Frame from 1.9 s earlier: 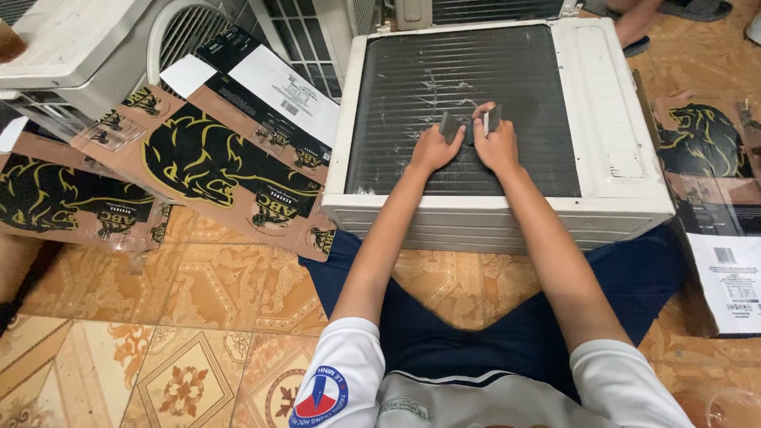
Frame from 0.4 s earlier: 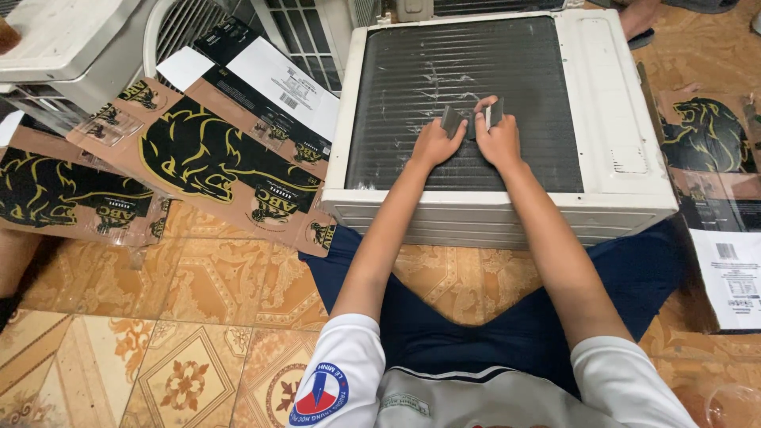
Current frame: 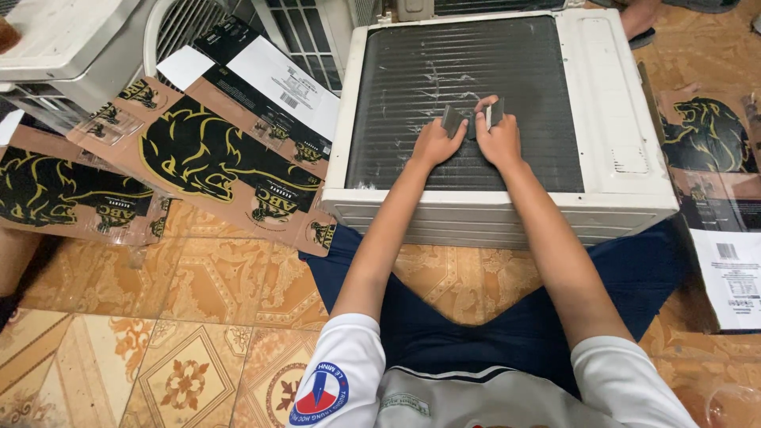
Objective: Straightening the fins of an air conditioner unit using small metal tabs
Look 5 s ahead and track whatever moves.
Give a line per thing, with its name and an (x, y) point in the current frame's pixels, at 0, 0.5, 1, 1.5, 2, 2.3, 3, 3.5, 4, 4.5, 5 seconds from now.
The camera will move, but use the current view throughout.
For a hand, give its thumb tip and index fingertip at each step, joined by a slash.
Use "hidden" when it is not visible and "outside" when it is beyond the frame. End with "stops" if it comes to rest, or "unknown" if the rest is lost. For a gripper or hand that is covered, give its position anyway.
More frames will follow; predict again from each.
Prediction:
right hand: (480, 116)/(477, 112) (481, 116)/(477, 111) (480, 117)/(477, 112) (482, 114)/(479, 107) (489, 112)/(496, 97) (490, 111)/(499, 96) (491, 106)/(497, 101) (490, 106)/(495, 99) (482, 117)/(484, 109) stops

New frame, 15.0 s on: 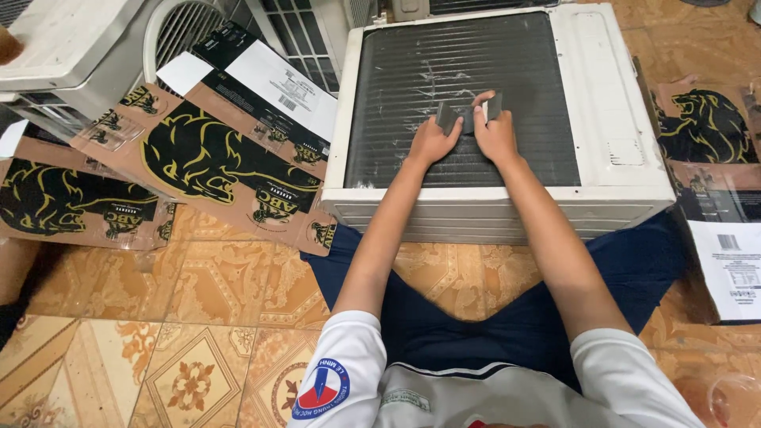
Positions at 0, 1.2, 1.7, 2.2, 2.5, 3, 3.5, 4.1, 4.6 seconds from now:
right hand: (478, 111)/(473, 107) (463, 120)/(471, 119) (469, 123)/(471, 121) (469, 120)/(471, 122) (470, 121)/(473, 125) (469, 123)/(482, 132) (465, 120)/(474, 128) (460, 121)/(474, 131) (468, 125)/(466, 119)

